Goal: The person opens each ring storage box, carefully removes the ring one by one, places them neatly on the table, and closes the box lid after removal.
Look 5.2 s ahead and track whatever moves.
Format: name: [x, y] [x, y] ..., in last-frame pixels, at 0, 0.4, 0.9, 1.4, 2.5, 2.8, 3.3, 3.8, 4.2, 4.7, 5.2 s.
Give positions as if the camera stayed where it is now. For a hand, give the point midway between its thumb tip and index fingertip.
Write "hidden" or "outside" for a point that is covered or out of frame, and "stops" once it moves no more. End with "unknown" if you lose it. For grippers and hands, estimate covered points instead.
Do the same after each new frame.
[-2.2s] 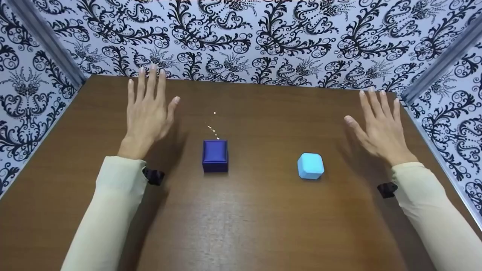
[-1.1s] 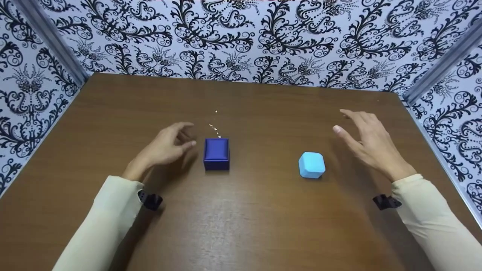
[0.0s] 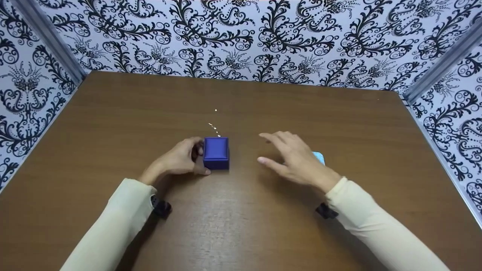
right hand: [261, 149] [236, 154] [225, 153] [224, 152] [223, 143] [224, 140] [229, 140] [227, 135] [234, 138] [230, 155] [219, 157]

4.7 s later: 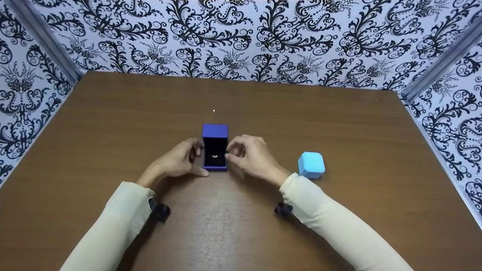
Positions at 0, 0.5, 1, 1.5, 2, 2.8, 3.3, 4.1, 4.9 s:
gold ring: [215, 157] [215, 157] [214, 156] [216, 158] [217, 167] [216, 187] stops
right hand: [228, 156] [218, 158] [217, 159] [218, 161] [221, 172] [221, 191] [224, 178] [230, 135] [224, 138]

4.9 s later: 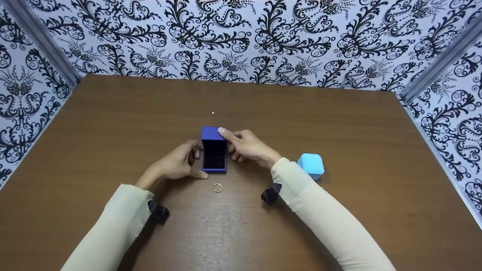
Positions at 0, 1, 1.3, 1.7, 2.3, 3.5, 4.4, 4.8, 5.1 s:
left hand: [207, 166] [206, 168] [206, 167] [206, 167] [207, 166] [222, 145] [291, 160] [304, 162] [309, 165]
right hand: [223, 141] [222, 146] [222, 153] [222, 157] [223, 160] [290, 149] [317, 172] [315, 174] [313, 174]

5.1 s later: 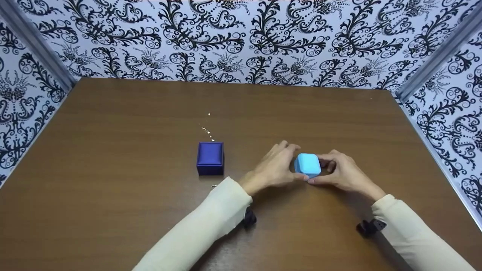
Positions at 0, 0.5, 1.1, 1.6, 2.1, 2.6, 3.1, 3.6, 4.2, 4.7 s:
left hand: [305, 165] [307, 169] [309, 163] [309, 159] [306, 158] [304, 152] [299, 150] [304, 171] stops

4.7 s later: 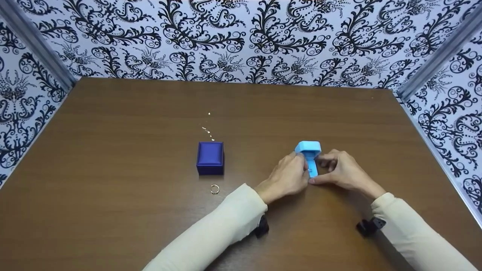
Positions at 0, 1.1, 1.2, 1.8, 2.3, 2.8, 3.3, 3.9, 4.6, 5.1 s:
gold ring: [309, 170] [308, 170] [308, 170] [310, 177] [310, 193] [312, 199] stops
left hand: [307, 173] [309, 172] [308, 172] [310, 179] [309, 195] [307, 199] [310, 179] [304, 144] [307, 157] [309, 162]

